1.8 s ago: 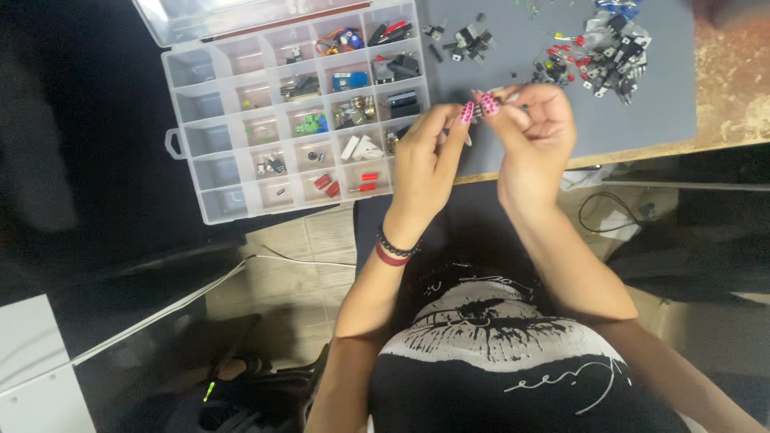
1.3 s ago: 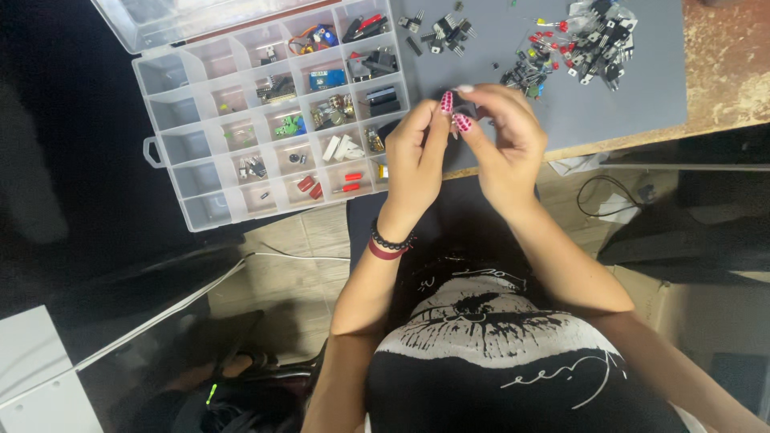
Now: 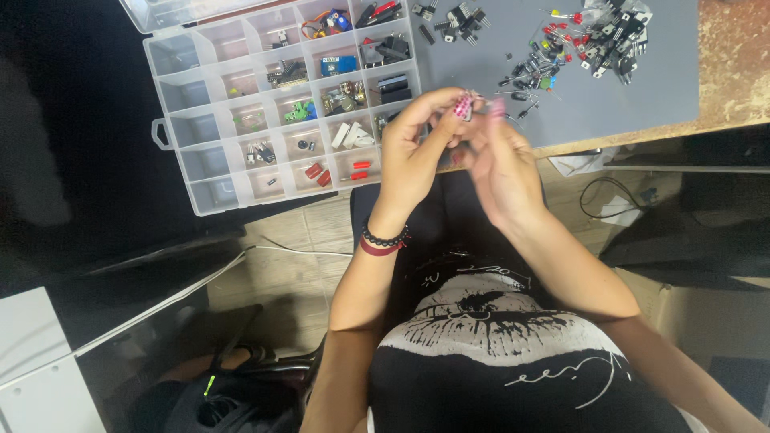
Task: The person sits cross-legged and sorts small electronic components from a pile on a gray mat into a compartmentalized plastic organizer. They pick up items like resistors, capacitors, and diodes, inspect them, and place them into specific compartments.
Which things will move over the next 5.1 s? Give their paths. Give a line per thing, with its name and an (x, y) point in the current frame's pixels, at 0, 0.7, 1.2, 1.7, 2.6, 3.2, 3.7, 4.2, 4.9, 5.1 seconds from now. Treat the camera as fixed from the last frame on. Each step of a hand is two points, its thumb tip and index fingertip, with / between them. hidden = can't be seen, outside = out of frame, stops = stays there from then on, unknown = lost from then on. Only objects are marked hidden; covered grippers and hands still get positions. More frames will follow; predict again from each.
black transistor with metal tab: (473, 102) (460, 120) (468, 114) (458, 116) (455, 113) (447, 118) (459, 141) (465, 130) (449, 117) (443, 122)
left hand: (462, 112)/(467, 90) (440, 110)/(452, 70) (453, 128)/(460, 98) (443, 115)/(453, 116) (446, 110)/(447, 119) (463, 127)/(458, 100) (469, 156)/(456, 100) (450, 123)/(454, 103) (432, 108)/(439, 125) (427, 107)/(437, 131)
right hand: (495, 109)/(456, 124) (467, 124)/(463, 109) (484, 98)/(482, 133) (477, 104)/(468, 128) (473, 108)/(464, 111) (467, 126)/(452, 140) (472, 153)/(456, 130) (487, 116)/(480, 127) (463, 119)/(465, 91) (447, 133)/(450, 110)

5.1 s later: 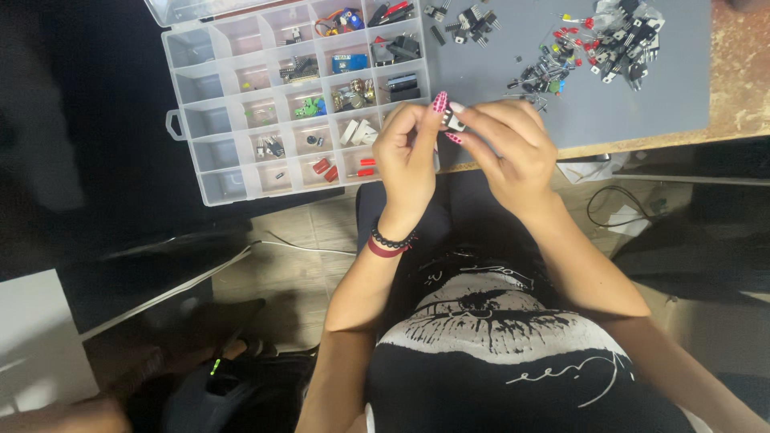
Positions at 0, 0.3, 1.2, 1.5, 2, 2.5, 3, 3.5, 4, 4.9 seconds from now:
black transistor with metal tab: (452, 121) (459, 121) (416, 136) (402, 155) (267, 146) (273, 146) (273, 146) (273, 146) (273, 146) hidden
black plug with gold pin: hidden hidden hidden hidden hidden hidden hidden (490, 35) (503, 33) (470, 122)
left hand: (436, 104)/(445, 129) (440, 121)/(455, 108) (390, 152)/(397, 126) (369, 174)/(369, 154) (244, 151)/(244, 151) (256, 136)/(252, 130) (413, 151)/(416, 137) (422, 145)/(427, 133) (422, 124)/(431, 108) (456, 111)/(456, 140)
right hand: (455, 132)/(459, 108) (467, 127)/(473, 119) (408, 144)/(411, 146) (402, 136)/(406, 165) (459, 111)/(428, 148) (482, 56)/(499, 48) (471, 49)/(469, 8) (478, 44)/(482, 27) (503, 25)/(511, 5) (484, 115)/(478, 115)

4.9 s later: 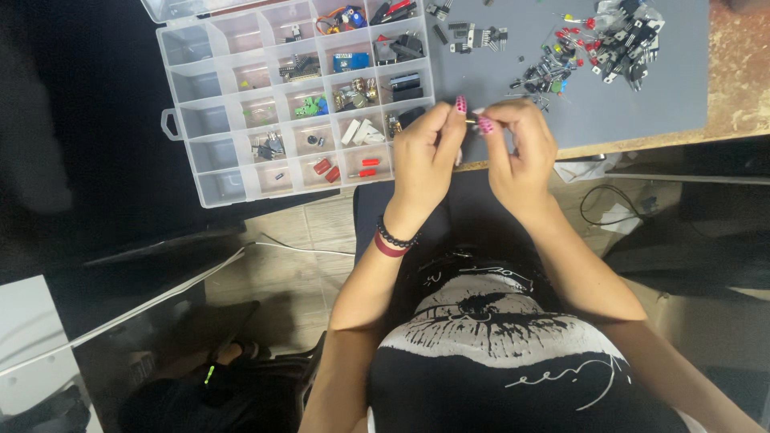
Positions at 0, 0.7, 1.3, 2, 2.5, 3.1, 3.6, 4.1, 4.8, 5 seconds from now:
black plug with gold pin: (473, 121) (462, 127) (466, 137) (476, 119) (470, 115) (456, 114) (460, 116) (442, 125) (427, 136) (412, 139)
left hand: (459, 111)/(459, 140) (453, 121)/(463, 120) (463, 128)/(474, 123) (472, 131)/(482, 128) (471, 124)/(478, 120) (465, 125)/(445, 125) (472, 130)/(478, 123) (454, 132)/(435, 90) (433, 144)/(400, 87) (425, 143)/(390, 99)
right hand: (487, 115)/(481, 115) (478, 154)/(498, 72) (461, 151)/(480, 100) (467, 132)/(511, 88) (462, 131)/(505, 95) (456, 123)/(487, 98) (454, 122)/(479, 94) (437, 134)/(466, 106) (424, 147)/(459, 106) (413, 142)/(434, 109)

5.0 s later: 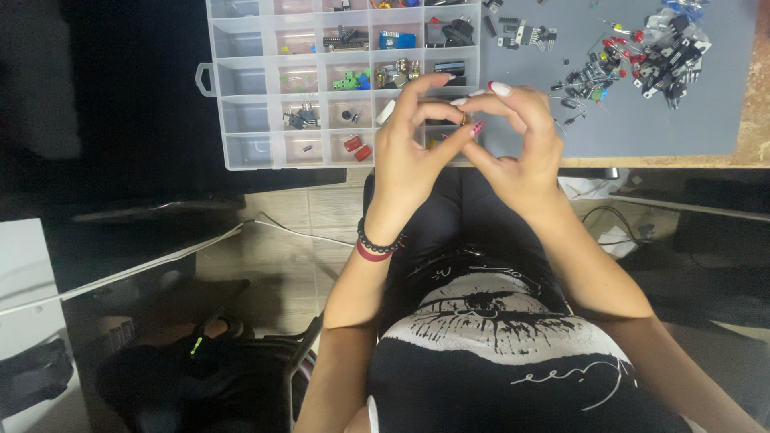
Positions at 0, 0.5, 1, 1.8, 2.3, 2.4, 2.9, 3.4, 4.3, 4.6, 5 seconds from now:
black plug with gold pin: (464, 123) (466, 123) (472, 123) (471, 24) hidden hidden hidden hidden hidden hidden hidden
black multi-pin transistor with metal tab: hidden hidden hidden hidden outside outside outside outside (572, 27) (562, 49) (546, 51)
small transistor with silver tab: hidden hidden hidden hidden outside outside outside outside (573, 27) (558, 49) (545, 53)
left hand: (475, 129)/(448, 80) (470, 131)/(441, 83) (481, 137)/(463, 87) (471, 31)/(472, 41) outside/(440, 8) outside/(435, 11) (468, 77)/(472, 65) (463, 115)/(469, 109) (517, 82)/(518, 75) (542, 74)/(546, 88) (518, 62)/(516, 89)
right hand: (463, 127)/(498, 92) (459, 130)/(508, 86) (472, 127)/(516, 79) (538, 106)/(582, 60) (566, 86)/(577, 61) (555, 77)/(566, 53) outside outside (558, 40)/(574, 27) (551, 64)/(562, 42) (548, 68)/(556, 64)

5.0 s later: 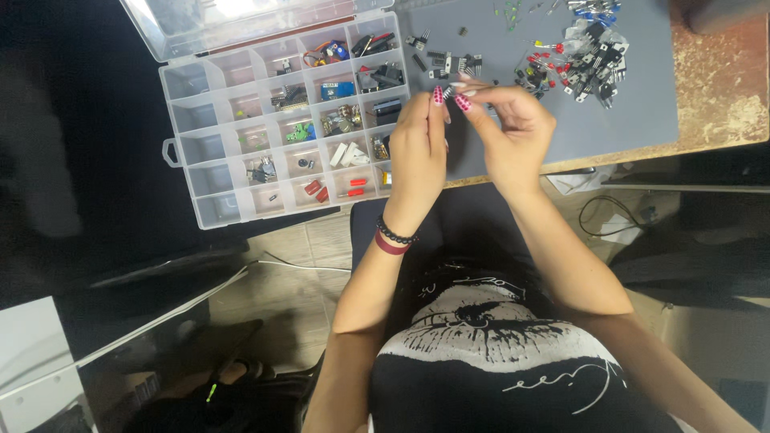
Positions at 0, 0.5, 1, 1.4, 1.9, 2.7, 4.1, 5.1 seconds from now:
black multi-pin transistor with metal tab: (444, 94) (427, 110) (431, 123) (441, 136) (418, 152) (439, 153) (447, 168) (448, 149)
small transistor with silver tab: (455, 90) (472, 85) (485, 81) stops
left hand: (433, 101)/(442, 122) (416, 110)/(428, 141) (424, 124)/(432, 158) (433, 141)/(440, 124) (412, 135)/(422, 153) (435, 153)/(448, 142) (457, 170)/(458, 152) (463, 153)/(466, 145)
right hand: (464, 101)/(469, 97) (476, 93)/(470, 79) (442, 127)/(439, 125) (453, 118)/(446, 146) (422, 160)/(426, 133) (443, 151)/(445, 144) (438, 175)/(445, 160) (433, 161)/(442, 141)

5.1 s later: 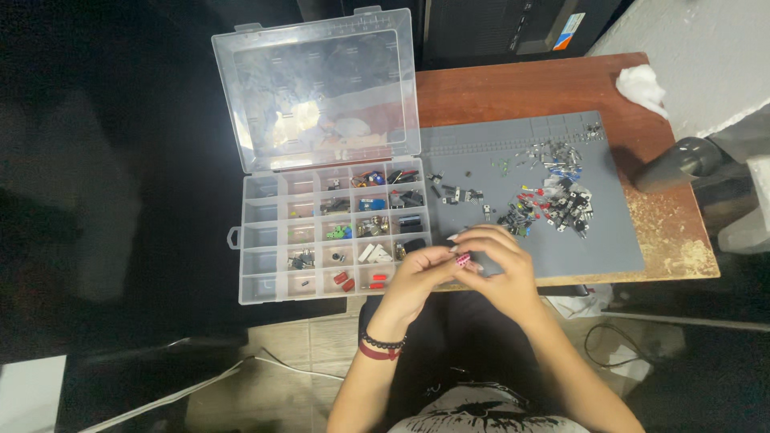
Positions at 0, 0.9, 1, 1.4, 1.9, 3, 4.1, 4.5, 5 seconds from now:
black multi-pin transistor with metal tab: (460, 255) (459, 257) (456, 263) (451, 268) (451, 258) stops
left hand: (470, 261)/(473, 256) (469, 265)/(468, 256) (467, 265)/(471, 256) (464, 277)/(461, 261) (461, 268)/(453, 256) (459, 267)/(459, 246) (458, 268)/(456, 258) (450, 259)/(441, 244) (459, 275)/(451, 238)
right hand: (447, 264)/(455, 250) (447, 269)/(453, 254) (447, 271)/(452, 257) (445, 276)/(446, 262) (444, 266)/(445, 258) (446, 270)/(451, 254) (448, 269)/(450, 254) (457, 251)/(464, 249) (457, 249)/(457, 253)

